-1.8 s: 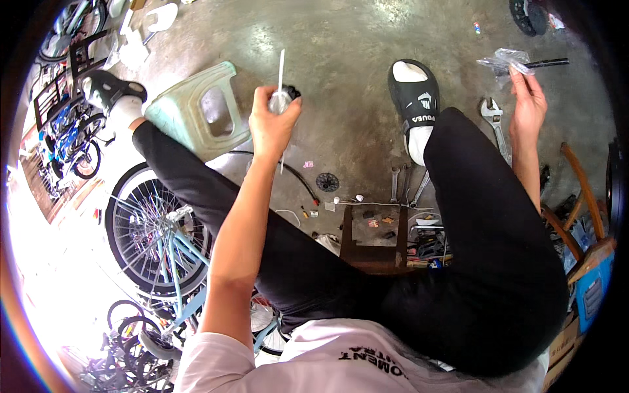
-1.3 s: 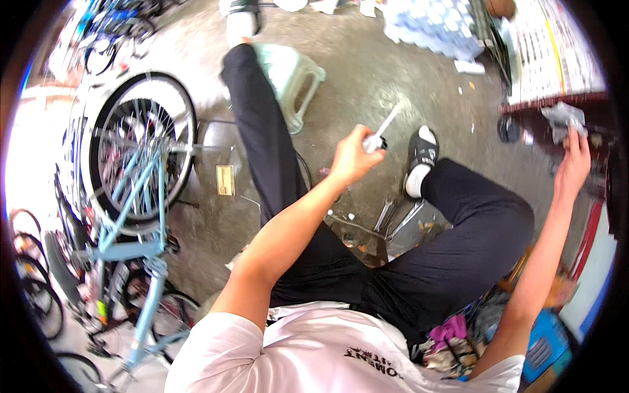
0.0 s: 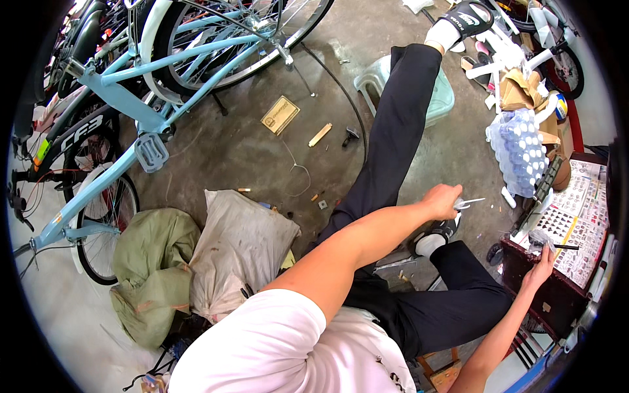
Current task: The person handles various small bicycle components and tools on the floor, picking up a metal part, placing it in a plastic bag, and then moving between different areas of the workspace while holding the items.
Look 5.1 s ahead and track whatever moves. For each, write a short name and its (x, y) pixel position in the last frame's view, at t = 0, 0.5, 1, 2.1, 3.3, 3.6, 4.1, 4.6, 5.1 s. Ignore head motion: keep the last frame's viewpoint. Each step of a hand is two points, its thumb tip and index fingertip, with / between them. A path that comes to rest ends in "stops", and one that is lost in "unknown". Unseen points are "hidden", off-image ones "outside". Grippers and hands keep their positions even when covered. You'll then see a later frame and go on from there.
bunch of crumpled plastic wrap and white zip ties: (460, 204) (462, 203) (463, 208) (434, 176) (463, 196) (472, 158) (561, 67) (601, 202) hidden
small clear plastic bag with a thin black tool: (542, 242) (534, 248) (533, 246) (517, 278) (543, 233) (552, 227) (545, 210) (542, 262) (541, 360)
left hand: (452, 215)/(454, 197) (454, 214)/(455, 197) (456, 220)/(459, 197) (437, 187)/(434, 174) (469, 209)/(472, 186) (471, 170)/(479, 148) (560, 79)/(558, 59) (599, 214)/(599, 201) unknown
right hand: (548, 245)/(548, 242) (540, 249)/(538, 246) (537, 256)/(534, 252) (538, 254)/(535, 253) (546, 235)/(548, 231) (556, 232)/(556, 229) (544, 215)/(543, 215) (541, 266)/(539, 267) (541, 360)/(539, 360)

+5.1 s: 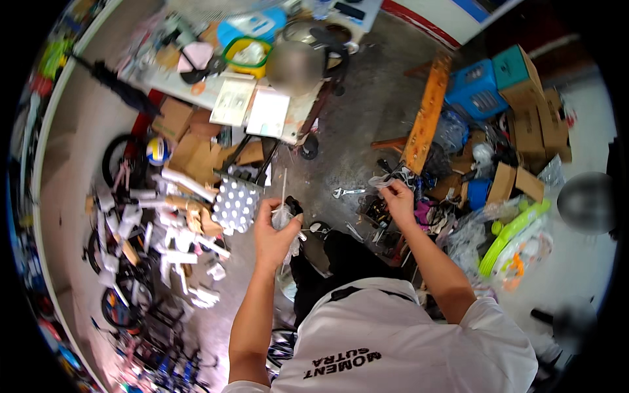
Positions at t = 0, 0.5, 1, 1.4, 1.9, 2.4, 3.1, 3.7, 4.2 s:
bunch of crumpled plastic wrap and white zip ties: (285, 214) (387, 102) (416, 17) outside outside outside (511, 26) (505, 22) (483, 16)
small clear plastic bag with a thin black tool: (380, 181) (425, 160) (452, 87) (462, 47) (468, 33) (490, 26) (512, 51) (516, 47) (510, 31)
left hand: (296, 216)/(285, 205) (383, 122)/(379, 104) (411, 37)/(406, 30) outside outside outside (508, 32)/(507, 32) (504, 28)/(499, 27) (482, 20)/(476, 23)
right hand: (380, 189)/(381, 186) (426, 165)/(428, 167) (455, 92)/(456, 92) (462, 48)/(462, 48) (468, 33)/(469, 34) (489, 26)/(490, 28) (511, 51)/(512, 52) (517, 48)/(517, 49) (511, 33)/(511, 33)

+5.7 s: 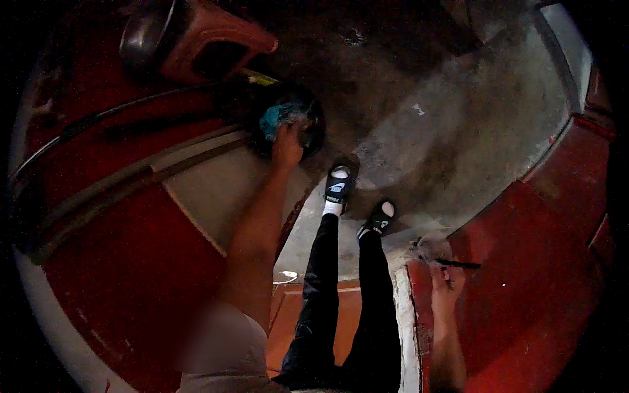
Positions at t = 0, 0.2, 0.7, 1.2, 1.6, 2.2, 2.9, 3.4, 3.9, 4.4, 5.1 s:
bunch of crumpled plastic wrap and white zip ties: (294, 117) (268, 115) (259, 143) hidden hidden hidden hidden hidden hidden hidden hidden
small clear plastic bag with a thin black tool: (432, 253) (427, 257) (426, 254) (344, 336) (228, 364) (142, 324) (81, 248) (81, 256) (87, 268) (97, 279) (98, 282)
left hand: (300, 144)/(293, 123) (272, 134)/(266, 119) (329, 242)/(317, 222) (285, 359)/(281, 351) (280, 358)/(278, 352) (187, 343)/(186, 337) (142, 309)/(145, 304) (133, 288)/(137, 285) (129, 288)/(133, 286) (131, 291)/(134, 290) (143, 292)/(145, 290)
right hand: (434, 267)/(436, 269) (428, 273)/(430, 272) (429, 272)/(433, 268) (357, 340)/(357, 336) (235, 367)/(229, 365) (145, 329)/(146, 325) (79, 248)/(79, 247) (80, 256)/(80, 255) (86, 267)/(86, 268) (95, 278)/(96, 278) (97, 282)/(97, 281)

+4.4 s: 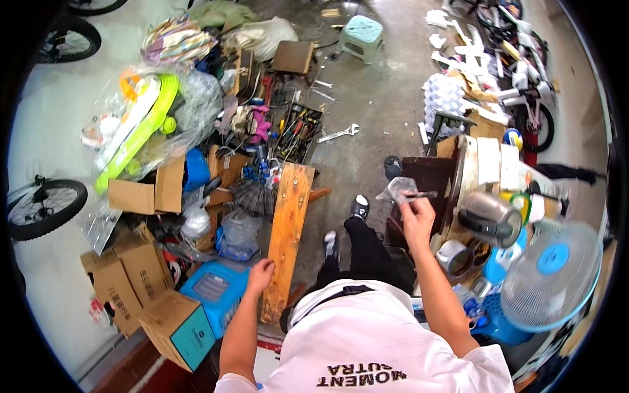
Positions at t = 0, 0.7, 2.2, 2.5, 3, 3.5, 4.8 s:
small clear plastic bag with a thin black tool: (402, 190) (438, 57) (421, 0) (426, 7) (391, 31) (387, 37) (387, 28)
small silver metal part: hidden hidden hidden (375, 11) (375, 11) (374, 16) (403, 9)
left hand: (273, 264)/(271, 262) (288, 138)/(287, 142) (356, 3)/(352, 6) (367, 5)/(364, 8) (342, 17)/(341, 16) (365, 24)/(366, 21) (387, 21)/(386, 20)
right hand: (404, 204)/(404, 194) (439, 64)/(440, 64) (423, 3)/(423, 2) (425, 8)/(427, 9) (388, 30)/(390, 31) (384, 35)/(386, 37) (383, 29)/(388, 26)

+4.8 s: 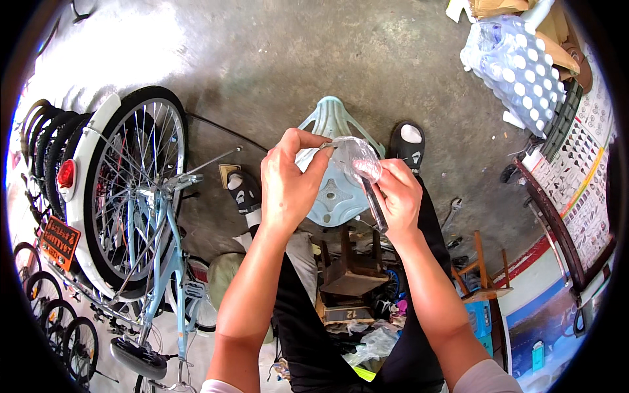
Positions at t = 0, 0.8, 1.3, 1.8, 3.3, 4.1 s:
small clear plastic bag with a thin black tool: (358, 160) (425, 172) (476, 161) (479, 162) hidden hidden
small silver metal part: (328, 145) (524, 190) (519, 168) (514, 152) hidden hidden
left hand: (328, 149)/(318, 145) (405, 161)/(400, 149) (450, 123)/(444, 109) (454, 106)/(427, 104) unknown
right hand: (367, 183)/(361, 166) (421, 197)/(435, 186) (466, 186)/(480, 176) (469, 178)/(477, 171) unknown

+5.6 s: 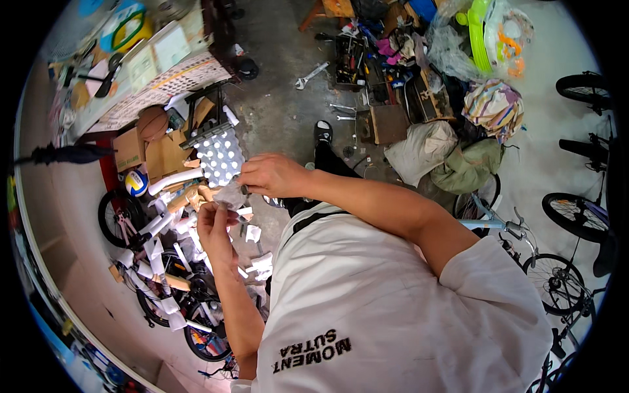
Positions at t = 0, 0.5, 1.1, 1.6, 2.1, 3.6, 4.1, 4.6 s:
small clear plastic bag with a thin black tool: (231, 195) (276, 112) (329, 80) (381, 94) (401, 110) (393, 39) (393, 6) outside
left hand: (221, 205)/(222, 208) (273, 125)/(270, 128) (256, 122)/(255, 126) (197, 118)/(194, 125) (225, 97)/(223, 102) (287, 38)/(281, 42) (286, 4)/(282, 9) outside
right hand: (250, 192)/(243, 183) (296, 121)/(292, 111) (343, 93)/(341, 81) (386, 110)/(387, 102) (403, 126)/(405, 120) (397, 49)/(399, 44) (392, 9)/(395, 9) outside

